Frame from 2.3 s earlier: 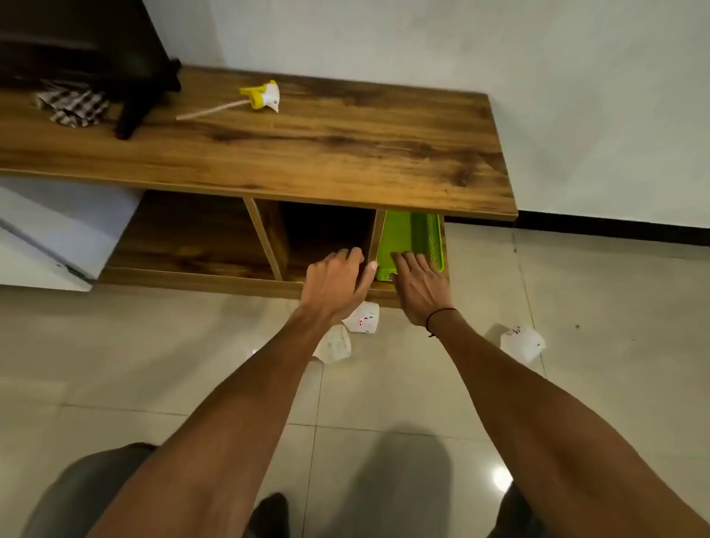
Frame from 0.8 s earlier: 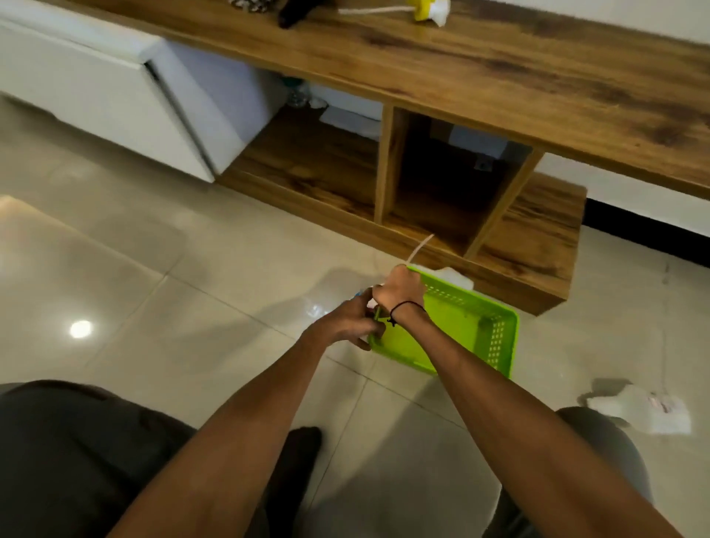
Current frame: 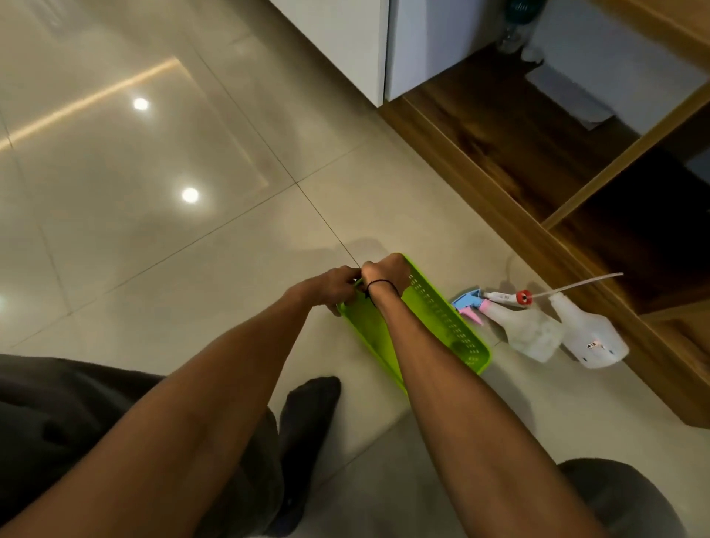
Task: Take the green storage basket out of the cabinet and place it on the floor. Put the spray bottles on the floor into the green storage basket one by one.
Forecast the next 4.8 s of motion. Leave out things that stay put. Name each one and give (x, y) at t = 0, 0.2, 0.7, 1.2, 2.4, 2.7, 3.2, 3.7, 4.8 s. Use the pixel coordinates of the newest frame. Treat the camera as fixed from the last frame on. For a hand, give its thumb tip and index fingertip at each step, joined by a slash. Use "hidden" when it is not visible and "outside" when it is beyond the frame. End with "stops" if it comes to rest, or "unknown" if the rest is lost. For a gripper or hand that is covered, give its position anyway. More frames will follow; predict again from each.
green plastic basket: (416, 324) (406, 311) (389, 305) stops
spray bottle with blue and pink head: (524, 327) (524, 327) (524, 327) (524, 327) (505, 297) (437, 255) (377, 250) (381, 258) (385, 262)
white spray head with red collar: (513, 297) (513, 297) (513, 297) (513, 297) (513, 297) (513, 297) (513, 297) (513, 297) (549, 298)
left hand: (342, 294)/(361, 287) (336, 283)/(352, 278) (337, 267)/(340, 256) (416, 277)/(409, 268) (454, 287)/(432, 283) (406, 243)/(392, 227) (371, 236)/(367, 236) (385, 252)/(377, 225) (506, 289)/(512, 280)
right hand: (366, 271)/(371, 274) (359, 260)/(362, 262) (358, 240)/(361, 250) (430, 261)/(432, 263) (492, 302)/(514, 296) (428, 260)/(447, 250) (371, 255)/(382, 244) (385, 256)/(394, 248) (512, 325)/(513, 298)

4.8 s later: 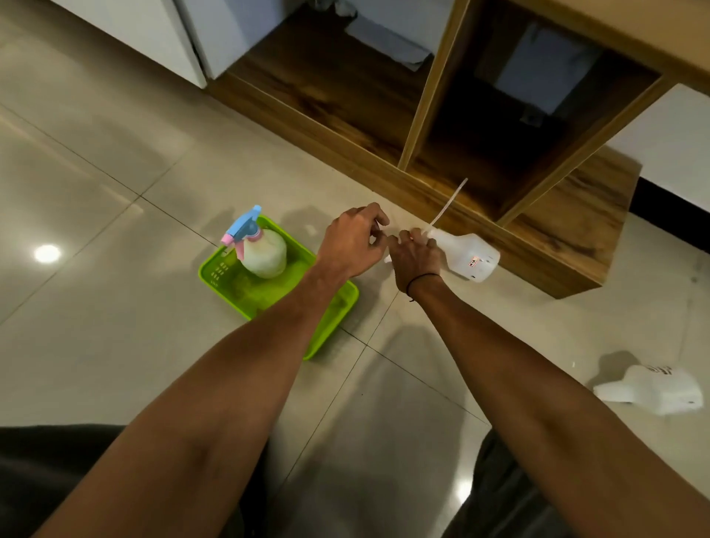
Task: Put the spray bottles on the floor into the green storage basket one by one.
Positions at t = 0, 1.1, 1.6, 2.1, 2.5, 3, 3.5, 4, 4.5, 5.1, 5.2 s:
white spray head with red collar: (426, 233) (362, 205) (353, 206) (334, 191) (344, 196) (367, 212) (369, 218) (368, 211) (359, 198) (363, 194) (368, 193)
white translucent bottle: (468, 255) (468, 255) (483, 261) (460, 249) (442, 251) (424, 243) (423, 247) (411, 261) (415, 242) (405, 239) (403, 238)
left hand: (380, 235)/(382, 225) (384, 211)/(382, 210) (375, 209)/(375, 211) (354, 190)/(357, 195) (366, 198)/(365, 201) (390, 219)/(385, 219) (393, 224)/(384, 227) (385, 222)/(388, 214) (383, 204)/(377, 225) (386, 208)/(379, 210) (391, 205)/(383, 208)
right hand: (404, 268)/(398, 243) (398, 229)/(404, 204) (454, 264)/(448, 243) (441, 258)/(429, 243) (425, 257)/(413, 242) (392, 246)/(393, 226) (386, 235)/(388, 225) (382, 243)/(412, 188) (385, 228)/(403, 197) (375, 224)/(403, 201) (378, 219)/(405, 200)

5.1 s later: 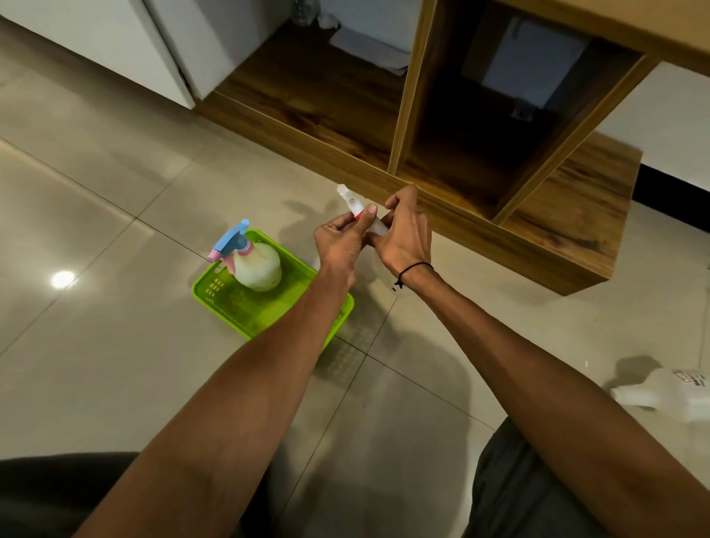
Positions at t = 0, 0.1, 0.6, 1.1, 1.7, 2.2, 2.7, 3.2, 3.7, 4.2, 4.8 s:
white spray head with red collar: (352, 201) (356, 200) (355, 198) (356, 199) (371, 194) (369, 190) (370, 187) (367, 183) (368, 180) (361, 175) (321, 164)
white translucent bottle: (397, 244) (395, 243) (399, 249) (401, 249) (405, 260) (402, 254) (400, 256) (396, 252) (396, 251) (399, 243) (372, 225)
left hand: (376, 214)/(370, 216) (380, 210)/(373, 214) (376, 210)/(378, 217) (381, 208)/(381, 213) (379, 211)/(386, 213) (374, 195)/(376, 213) (371, 195)/(387, 202) (374, 197)/(385, 192) (372, 188)/(386, 203) (368, 191)/(386, 198) (334, 180)/(348, 186)
right hand: (365, 230)/(391, 206) (368, 226)/(393, 205) (367, 233)/(397, 206) (371, 223)/(401, 204) (375, 226)/(408, 203) (374, 226)/(407, 199) (374, 220)/(407, 197) (377, 216)/(406, 196) (375, 212)/(402, 194) (378, 216)/(404, 190) (386, 219)/(378, 221)

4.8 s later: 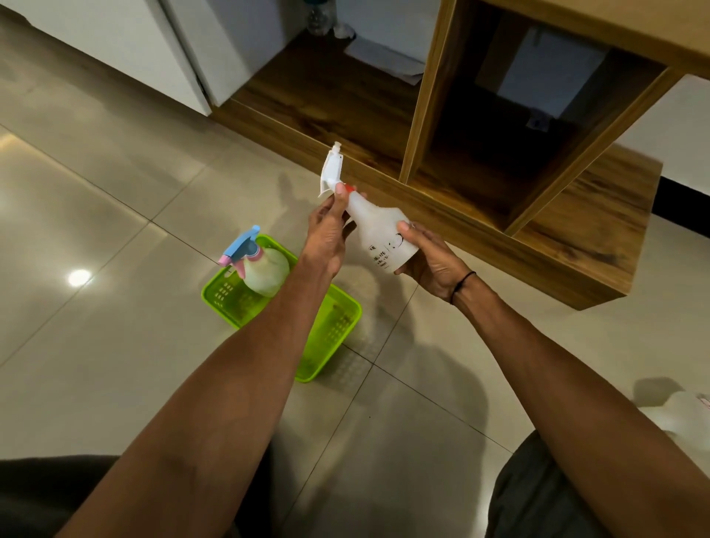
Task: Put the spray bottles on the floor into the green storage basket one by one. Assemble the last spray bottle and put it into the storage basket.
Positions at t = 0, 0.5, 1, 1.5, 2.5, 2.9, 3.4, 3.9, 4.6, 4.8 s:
white spray head with red collar: (333, 172) (355, 203) (272, 260) (258, 295) stops
white translucent bottle: (383, 233) (353, 268) (287, 306) (273, 317) stops
white translucent bottle: (685, 416) (685, 416) (685, 416) (685, 416) (685, 416) (685, 416) (685, 416) outside (538, 349) (492, 316)
left hand: (346, 187)/(359, 194) (348, 221)/(356, 214) (287, 296)/(281, 278) (274, 323)/(260, 302) (353, 330)/(343, 334) (444, 326)/(444, 322) (553, 363)/(555, 358) (568, 382)/(570, 377) (513, 342)/(514, 283) (500, 324)/(476, 282)
right hand: (397, 227)/(389, 229) (350, 297)/(350, 238) (292, 333)/(271, 271) (287, 330)/(275, 295) (359, 302)/(353, 288) (457, 315)/(450, 302) (582, 365)/(575, 346) (652, 432)/(639, 386) (509, 320)/(520, 304) (468, 286)/(483, 272)

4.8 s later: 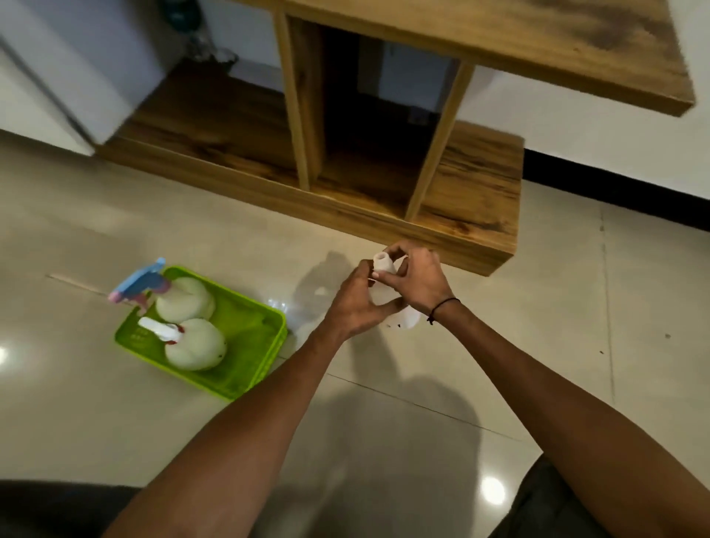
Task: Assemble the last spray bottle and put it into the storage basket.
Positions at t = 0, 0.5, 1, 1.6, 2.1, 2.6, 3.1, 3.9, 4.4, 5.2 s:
white translucent bottle: (394, 297) (271, 205) (250, 149) (254, 106) (240, 115) (243, 114) (258, 123) (271, 110) (266, 93) (259, 122)
yellow and white spray head: hidden outside outside outside outside outside outside outside outside (302, 14)
left hand: (406, 303)/(383, 270) (289, 246)/(265, 174) (249, 186)/(231, 118) (255, 135)/(233, 64) (237, 144)/(218, 73) (235, 148)/(222, 76) (243, 159)/(240, 84) (253, 145)/(249, 59) (251, 128)/(236, 29) (236, 152)/(247, 78)
right hand: (373, 275)/(384, 259) (236, 162)/(259, 147) (213, 45)/(238, 40) outside outside outside outside (314, 36)/(304, 8) (296, 8)/outside (297, 76)/(288, 20)

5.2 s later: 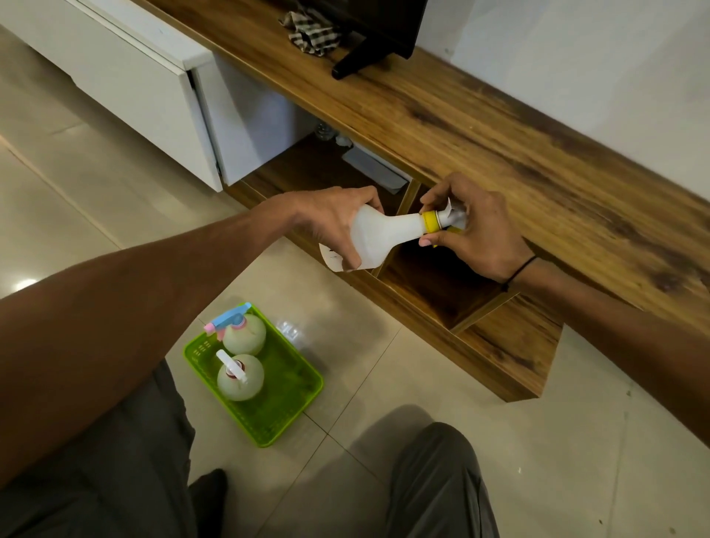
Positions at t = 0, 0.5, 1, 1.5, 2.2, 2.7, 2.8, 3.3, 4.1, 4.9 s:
white translucent bottle: (369, 235) (380, 230) (389, 225) (386, 225) (383, 228) (371, 235) (373, 236) (373, 241) (371, 242) (377, 240)
yellow and white spray head: (444, 220) (452, 224) (460, 225) (474, 234) (464, 245) (449, 250) (451, 252) (453, 256) (455, 261) (457, 265)
left hand: (352, 267)/(377, 214) (363, 266)/(384, 204) (377, 260)/(387, 191) (368, 179)/(380, 226) (364, 178)/(380, 222) (360, 191)/(374, 234) (365, 210)/(370, 234) (359, 234)/(368, 231) (365, 209)/(371, 239) (362, 192)/(375, 228)
right hand: (420, 241)/(428, 206) (420, 229)/(430, 217) (425, 223)/(431, 213) (440, 232)/(448, 221) (433, 246)/(440, 233) (419, 252)/(427, 238) (421, 256)/(429, 241) (421, 259)/(431, 241) (426, 265)/(440, 245) (426, 265)/(443, 253)

